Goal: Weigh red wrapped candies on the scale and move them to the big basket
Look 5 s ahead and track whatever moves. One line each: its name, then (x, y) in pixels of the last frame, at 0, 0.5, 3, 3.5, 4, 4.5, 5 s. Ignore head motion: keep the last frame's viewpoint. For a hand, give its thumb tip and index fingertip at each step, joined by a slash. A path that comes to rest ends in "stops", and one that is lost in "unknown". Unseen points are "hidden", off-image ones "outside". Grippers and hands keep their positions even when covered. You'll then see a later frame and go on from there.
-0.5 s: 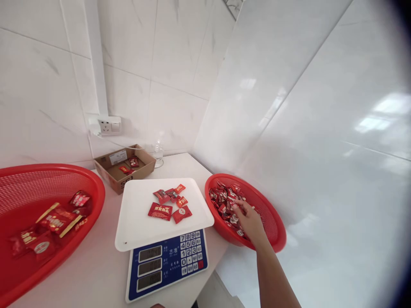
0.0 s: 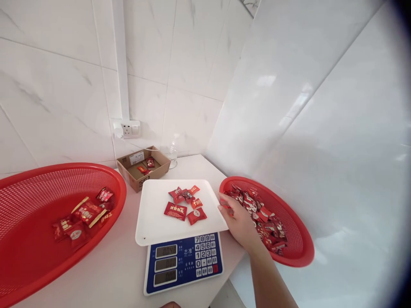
large red plastic basket: (51, 227) (51, 227) hidden outside stops
dark red and black candy packet: (176, 194) (176, 194) (176, 194) (176, 194) (176, 194) (176, 194) (177, 203)
right hand: (221, 205)/(217, 194) (241, 220)/(239, 214) (184, 193)/(183, 185) (231, 207)/(231, 197) (237, 222)/(232, 215) stops

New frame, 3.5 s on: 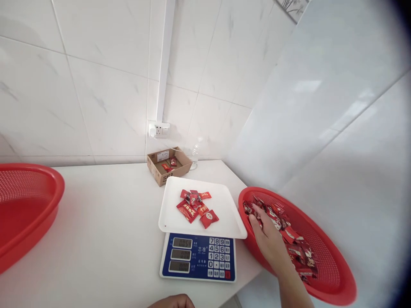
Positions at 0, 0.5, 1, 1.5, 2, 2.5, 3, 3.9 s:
large red candy packet with gold lettering: (187, 210) (187, 210) (187, 210) (195, 206) (167, 188) (85, 239) (85, 239) hidden
dark red and black candy packet: (193, 198) (193, 198) (193, 198) (196, 201) (156, 184) (66, 207) stops
right hand: (252, 215)/(251, 205) (256, 233)/(251, 225) stops

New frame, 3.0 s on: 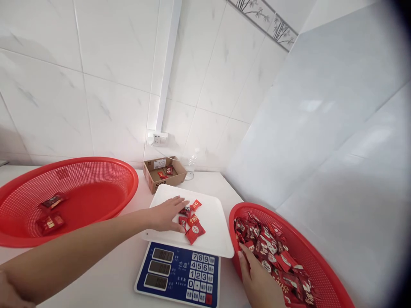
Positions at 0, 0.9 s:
left hand: (184, 232)/(188, 203) (142, 197)/(142, 186)

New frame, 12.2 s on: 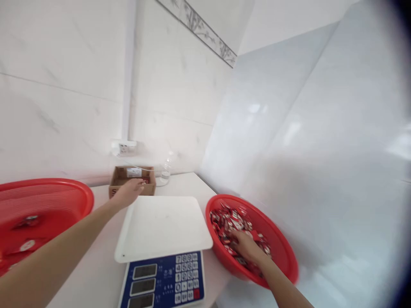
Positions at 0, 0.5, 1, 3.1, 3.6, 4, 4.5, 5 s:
red candy with white emblem: hidden (226, 215) (161, 222) stops
red patterned candy packet: hidden hidden hidden (253, 223) (206, 210) (168, 214) (137, 222) (137, 222)
red and white wrapped candy: hidden hidden hidden hidden (225, 205) (187, 203) (172, 208) (171, 219)
right hand: (236, 246)/(227, 240) (227, 213)/(223, 211) (226, 233)/(221, 231) (258, 224)/(251, 213) (220, 205)/(219, 199) (185, 203)/(183, 201) (184, 200)/(179, 200) (183, 208)/(177, 205)

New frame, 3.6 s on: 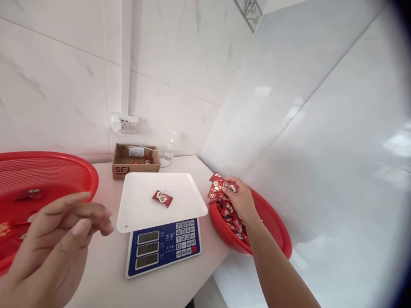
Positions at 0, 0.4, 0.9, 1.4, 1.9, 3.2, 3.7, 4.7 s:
red patterned candy packet: (217, 189) (175, 191) (142, 198) (142, 198) (141, 197) (164, 296) (154, 252) (155, 214)
red and white wrapped candy: (231, 187) (190, 182) (175, 186) (173, 197) hidden (169, 197) stops
left hand: (81, 218)/(79, 196) (67, 221)/(70, 196) (65, 218)/(69, 192) (57, 220)/(60, 195) (64, 222)/(69, 199) (174, 303)/outside (150, 249)/(146, 255) (39, 233)/(30, 214)
right hand: (223, 186)/(223, 181) (187, 182)/(185, 181) (186, 180)/(181, 180) (185, 187)/(179, 184) (150, 204)/(155, 195) outside/(179, 264) (176, 240)/(177, 232) (220, 221)/(221, 214)

